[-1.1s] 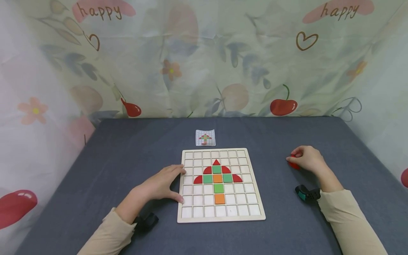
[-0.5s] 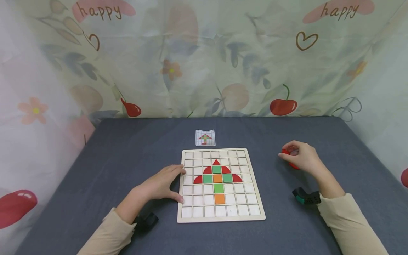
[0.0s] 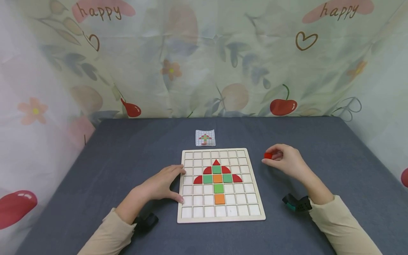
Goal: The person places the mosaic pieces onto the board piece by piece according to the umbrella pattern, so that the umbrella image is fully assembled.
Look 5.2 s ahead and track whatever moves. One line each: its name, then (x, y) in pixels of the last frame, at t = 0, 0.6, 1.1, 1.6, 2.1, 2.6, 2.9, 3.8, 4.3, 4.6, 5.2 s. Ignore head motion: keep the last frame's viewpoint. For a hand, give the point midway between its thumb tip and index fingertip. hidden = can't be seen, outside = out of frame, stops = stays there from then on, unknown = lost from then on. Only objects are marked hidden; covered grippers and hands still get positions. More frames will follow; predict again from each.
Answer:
red quarter-circle mosaic piece: (268, 156) (253, 163) (244, 168) (238, 174) (229, 188) (221, 205) (221, 208) stops
right hand: (262, 156) (248, 163) (240, 169) (235, 176) (226, 190) (221, 202) (219, 205) (218, 205) (251, 166) (275, 157) (289, 165)

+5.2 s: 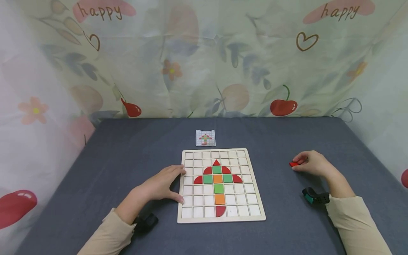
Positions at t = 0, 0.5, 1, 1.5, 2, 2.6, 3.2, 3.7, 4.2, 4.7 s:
red quarter-circle mosaic piece: (294, 164) (290, 160) (275, 160) (260, 164) (247, 172) (232, 186) (223, 196) (217, 202) (211, 209) (210, 210)
right hand: (289, 165) (285, 162) (269, 160) (255, 165) (245, 171) (231, 187) (222, 196) (217, 202) (211, 209) (210, 209)

